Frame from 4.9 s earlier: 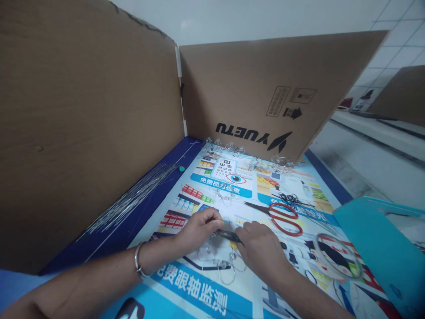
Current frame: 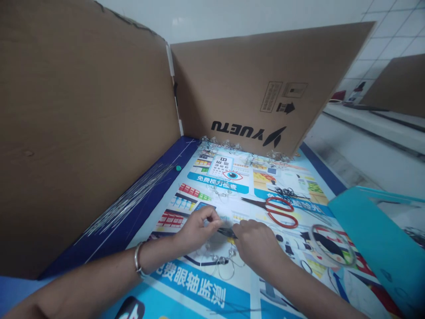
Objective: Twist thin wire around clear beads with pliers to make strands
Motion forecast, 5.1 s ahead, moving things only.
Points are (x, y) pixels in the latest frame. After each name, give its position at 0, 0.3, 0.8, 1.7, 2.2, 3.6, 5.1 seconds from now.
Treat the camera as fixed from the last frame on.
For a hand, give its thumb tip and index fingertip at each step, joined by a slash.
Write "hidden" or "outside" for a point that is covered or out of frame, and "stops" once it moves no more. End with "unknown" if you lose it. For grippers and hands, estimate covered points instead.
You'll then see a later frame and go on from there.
pliers with yellow handles: (228, 232) (229, 233) (245, 236) (241, 236) (242, 239) (240, 231) (244, 227)
wire strand with clear beads: (220, 252) (221, 251) (218, 245) (217, 249) (216, 247) (216, 240) (218, 238)
left hand: (221, 220)/(216, 227) (221, 221)/(216, 228) (218, 215)/(212, 222) (222, 223)/(218, 227) (219, 218)/(216, 223) (214, 210)/(213, 218) (211, 207)/(211, 217)
right hand: (241, 237)/(239, 238) (242, 236)/(239, 239) (244, 240)/(249, 246) (233, 235)/(242, 246) (234, 239)/(244, 249) (235, 235)/(235, 230) (237, 231)/(235, 235)

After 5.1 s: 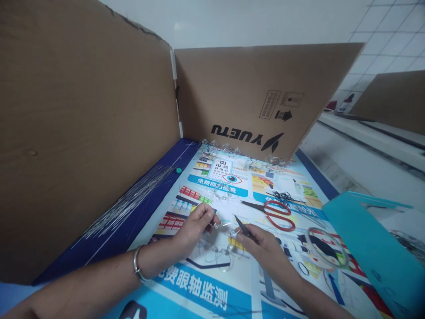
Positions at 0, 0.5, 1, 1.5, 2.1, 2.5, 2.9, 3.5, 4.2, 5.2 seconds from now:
pliers with yellow handles: (245, 229) (244, 231) (240, 231) (233, 228) (232, 229) (243, 231) (240, 229) (239, 230) (247, 223) (240, 227)
wire strand with clear beads: (220, 241) (222, 251) (219, 250) (215, 250) (214, 246) (215, 244) (219, 243) (223, 249) (222, 250) (217, 252)
left hand: (214, 210)/(214, 220) (223, 220)/(222, 223) (219, 221)/(223, 223) (213, 224)/(216, 231) (213, 213)/(212, 222) (214, 212)/(213, 220) (215, 213)/(214, 221) (218, 215)/(214, 224) (214, 217)/(212, 224) (217, 220)/(217, 228)
right hand: (239, 234)/(237, 237) (238, 235)/(247, 244) (236, 236)/(244, 244) (229, 233)/(233, 240) (225, 233)/(229, 237) (237, 236)/(235, 233) (231, 233)/(234, 239) (229, 235)/(231, 238) (237, 225)/(235, 229) (231, 230)/(233, 238)

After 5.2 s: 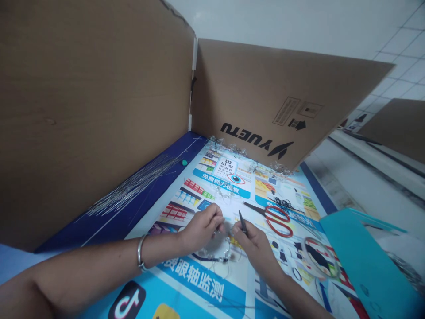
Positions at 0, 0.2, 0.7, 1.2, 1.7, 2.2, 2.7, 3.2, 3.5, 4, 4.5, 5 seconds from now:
pliers with yellow handles: (244, 226) (244, 226) (245, 225) (264, 222) (262, 221) (253, 227) (247, 217) (238, 215) (240, 218) (237, 224) stops
wire strand with clear beads: (220, 247) (220, 247) (221, 245) (219, 236) (220, 225) (221, 226) (222, 244) (218, 244) (218, 243) (217, 243) (219, 241) (221, 240)
left hand: (223, 217)/(221, 224) (224, 216)/(222, 223) (224, 213)/(221, 220) (222, 206)/(218, 215) (216, 200)/(213, 209) (218, 202)/(214, 210) (225, 217)/(221, 223) (223, 217)/(221, 224) (222, 215)/(221, 222) (222, 215)/(220, 221) (221, 212)/(219, 219) (229, 221)/(221, 220)
right hand: (235, 227)/(235, 236) (235, 228)/(236, 237) (237, 227)/(238, 235) (260, 216)/(247, 214) (253, 219)/(249, 224) (247, 231)/(246, 230) (236, 218)/(237, 226) (230, 216)/(231, 225) (230, 222)/(229, 227) (228, 231)/(224, 220) (228, 228)/(228, 222) (230, 228)/(225, 213)

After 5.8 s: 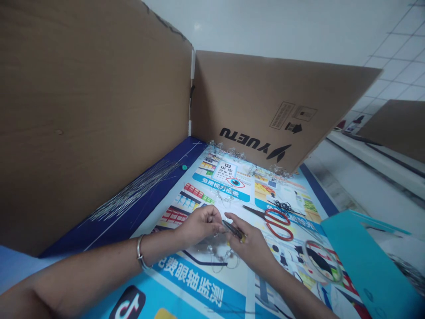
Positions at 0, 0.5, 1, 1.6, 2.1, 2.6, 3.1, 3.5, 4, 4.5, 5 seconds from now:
pliers with yellow handles: (236, 231) (240, 230) (240, 234) (240, 235) (240, 236) (239, 237) (237, 238) (237, 238) (234, 239) stops
right hand: (228, 234)/(224, 214) (238, 233)/(243, 233) (236, 238)/(247, 238) (238, 239)/(248, 242) (237, 240)/(247, 242) (239, 241)/(250, 241) (234, 244)/(246, 242) (234, 240)/(242, 245) (237, 241)/(243, 254) stops

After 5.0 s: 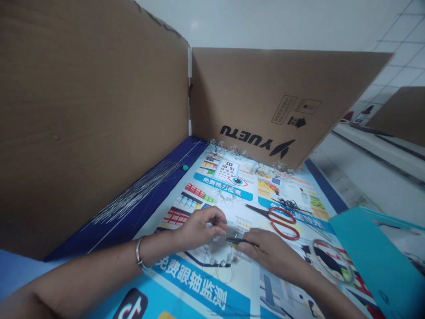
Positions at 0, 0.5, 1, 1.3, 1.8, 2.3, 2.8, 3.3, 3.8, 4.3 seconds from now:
wire strand with clear beads: (218, 253) (218, 252) (218, 252) (218, 252) (218, 253) (218, 250) (223, 244) stops
left hand: (223, 230)/(224, 227) (225, 231)/(224, 229) (224, 233)/(225, 231) (224, 234)/(225, 231) (224, 233)/(226, 232) (226, 226)/(225, 221) (228, 232)/(225, 236) (224, 234)/(224, 237) (226, 232)/(227, 233) (227, 233)/(226, 235)
right hand: (240, 243)/(244, 253) (239, 245)/(246, 256) (239, 246)/(249, 259) (239, 246)/(249, 259) (238, 247)/(248, 260) (238, 242)/(249, 254) (241, 237)/(252, 253) stops

